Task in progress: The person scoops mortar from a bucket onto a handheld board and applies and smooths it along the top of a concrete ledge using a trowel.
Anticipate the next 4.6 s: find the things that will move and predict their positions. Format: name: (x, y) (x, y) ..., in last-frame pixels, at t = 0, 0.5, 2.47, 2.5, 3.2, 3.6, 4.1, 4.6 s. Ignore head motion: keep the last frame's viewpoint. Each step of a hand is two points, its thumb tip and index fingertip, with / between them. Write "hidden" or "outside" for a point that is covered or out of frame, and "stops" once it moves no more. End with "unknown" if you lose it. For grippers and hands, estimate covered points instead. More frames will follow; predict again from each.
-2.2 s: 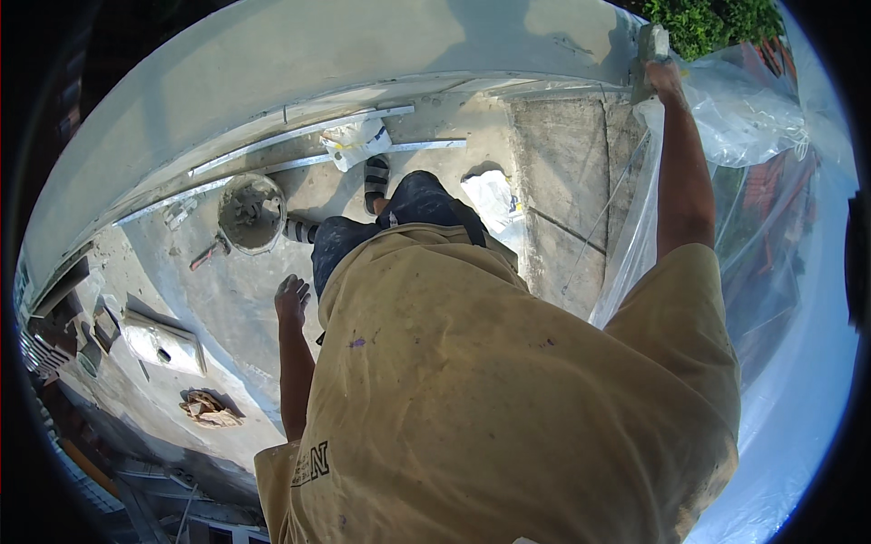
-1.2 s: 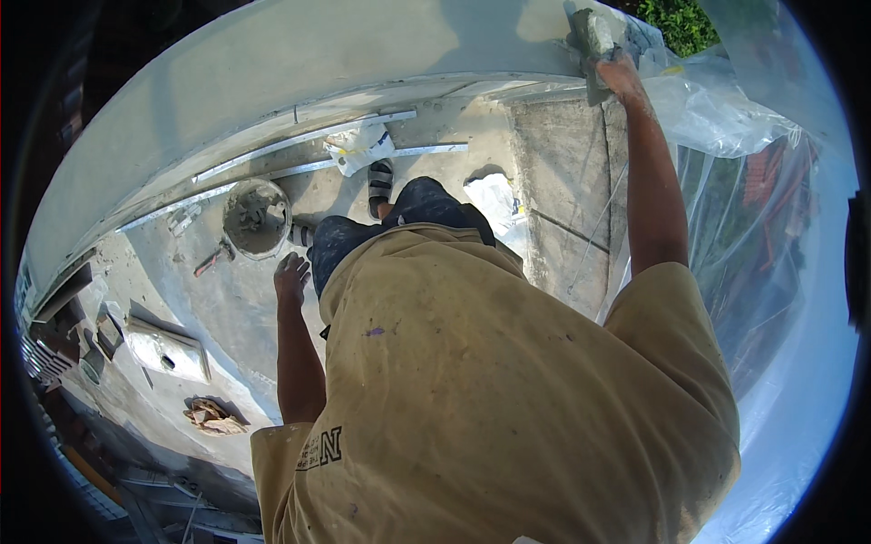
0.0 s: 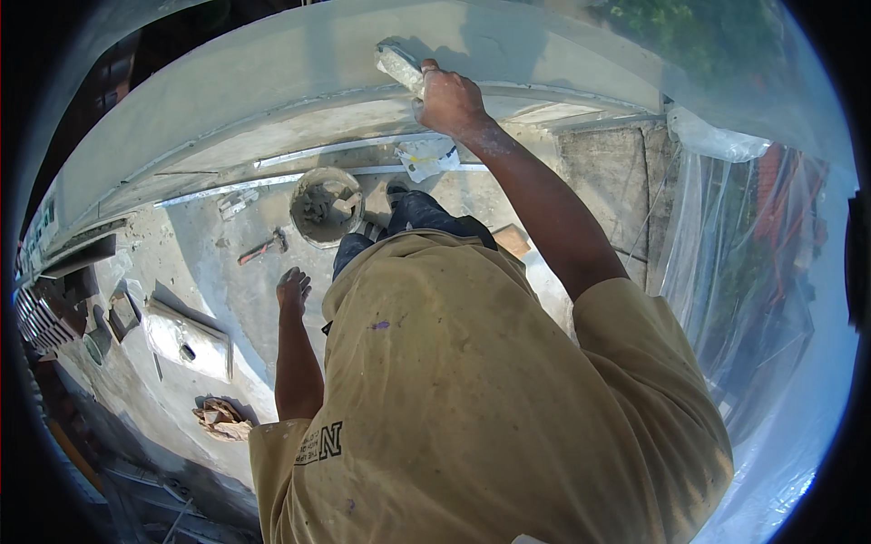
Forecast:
metal plastering trowel: (406, 72) (515, 38) outside outside (342, 56) (342, 49) (500, 48) (387, 67)
left hand: (295, 268)/(296, 267) (298, 290)/(298, 290) (265, 320)/(267, 318) (267, 320)/(268, 317) (259, 331)/(263, 329) (245, 319)/(248, 318) (236, 273)/(238, 271) (260, 284)/(262, 282)
right hand: (432, 102)/(440, 73) (507, 53)/(526, 43) (429, 19)/(446, 2) (428, 15)/(448, 3) (367, 49)/(343, 26) (388, 58)/(371, 43) (497, 70)/(512, 53) (408, 92)/(399, 68)

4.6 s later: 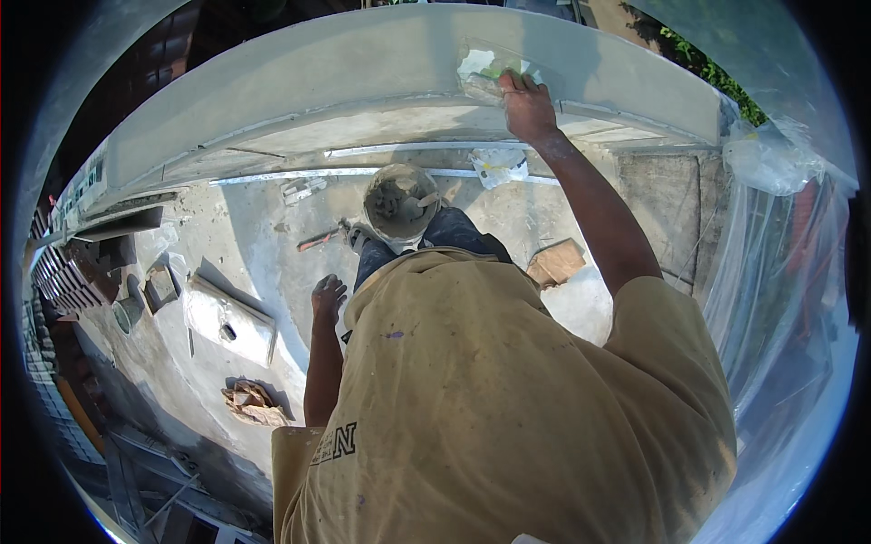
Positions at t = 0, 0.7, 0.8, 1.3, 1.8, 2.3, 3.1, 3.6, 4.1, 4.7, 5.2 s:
metal plastering trowel: (493, 76) (466, 22) (407, 40) (474, 44) (520, 29) (372, 21) (339, 41) (376, 120) (488, 43) (365, 58) (483, 49)
left hand: (333, 275)/(333, 274) (316, 290)/(318, 289) (307, 277)/(310, 276) (275, 253)/(278, 252) (270, 276)/(273, 276) (277, 261)/(279, 258) (291, 304)/(294, 302) (290, 304)/(292, 301) (250, 282)/(254, 280) (186, 258)/(191, 256) (218, 223)/(224, 221)
right hand: (510, 102)/(505, 79) (467, 49)/(482, 33) (426, 64)/(440, 41) (480, 69)/(491, 50) (507, 36)/(527, 35) (398, 44)/(387, 15) (359, 56)/(355, 32) (419, 135)/(403, 111) (482, 59)/(503, 47) (366, 86)/(377, 57) (485, 76)/(498, 48)

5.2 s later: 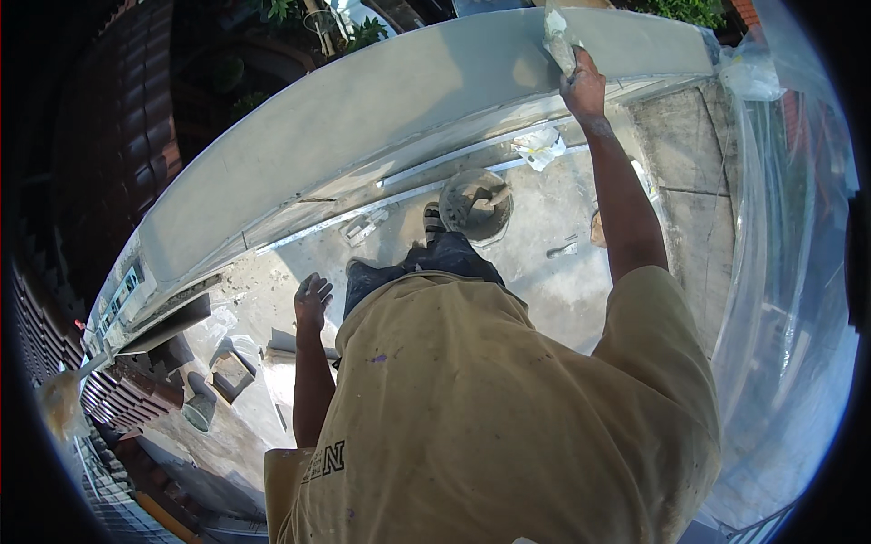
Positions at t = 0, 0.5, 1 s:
metal plastering trowel: (559, 48) (616, 124) (529, 41)
right hand: (567, 71)/(572, 46) (610, 148)/(621, 127) (527, 59)/(539, 48)

